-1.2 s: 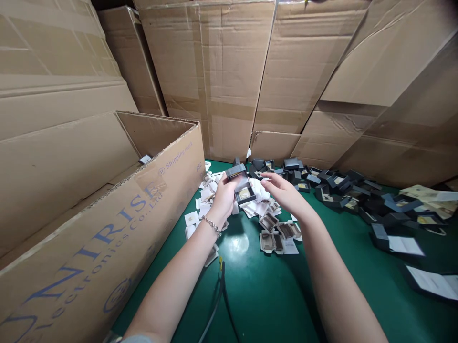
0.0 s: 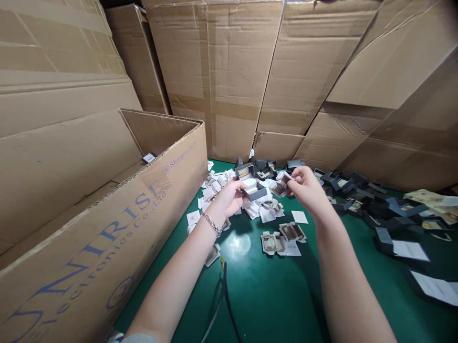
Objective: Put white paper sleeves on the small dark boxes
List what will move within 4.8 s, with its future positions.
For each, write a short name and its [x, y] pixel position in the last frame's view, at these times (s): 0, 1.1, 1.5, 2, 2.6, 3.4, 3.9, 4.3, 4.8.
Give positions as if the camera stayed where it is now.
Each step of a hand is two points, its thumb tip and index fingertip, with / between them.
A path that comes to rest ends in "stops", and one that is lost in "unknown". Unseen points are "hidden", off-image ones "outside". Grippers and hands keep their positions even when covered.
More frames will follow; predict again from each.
small dark box: [252, 189] [252, 186] [252, 185] [274, 183] [267, 192] [248, 185] stops
folded white paper sleeve: [283, 184] [261, 175] [266, 174] [302, 162] [291, 160] [258, 184] [256, 185] [255, 185] [252, 187]
left hand: [248, 188]/[255, 178] [252, 188]/[255, 175] [254, 187]/[256, 171] [278, 196]/[277, 172] [258, 181]/[268, 181] [244, 175]/[244, 162] [244, 175]/[244, 162] [243, 175]/[244, 162] [243, 175]/[228, 160]
right hand: [288, 184]/[289, 176] [265, 177]/[258, 169] [264, 180]/[272, 162] [296, 167]/[318, 160] [282, 173]/[307, 148] [259, 192]/[254, 179] [260, 194]/[252, 180] [254, 193]/[248, 180] [251, 194]/[246, 178]

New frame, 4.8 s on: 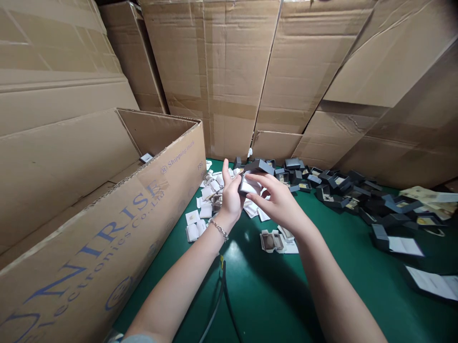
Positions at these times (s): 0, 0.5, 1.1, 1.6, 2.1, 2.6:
small dark box: [248, 184] [238, 182] [243, 189] [239, 189] [240, 190] [239, 182]
left hand: [241, 174]/[226, 159] [236, 173]/[232, 164] [240, 182]/[247, 181] [241, 181]/[245, 179] [242, 181]/[246, 180] [238, 167]/[243, 172]
right hand: [249, 193]/[244, 177] [242, 189]/[238, 172] [259, 188]/[247, 183] [249, 190]/[240, 181] [249, 190]/[239, 183] [246, 191]/[238, 185]

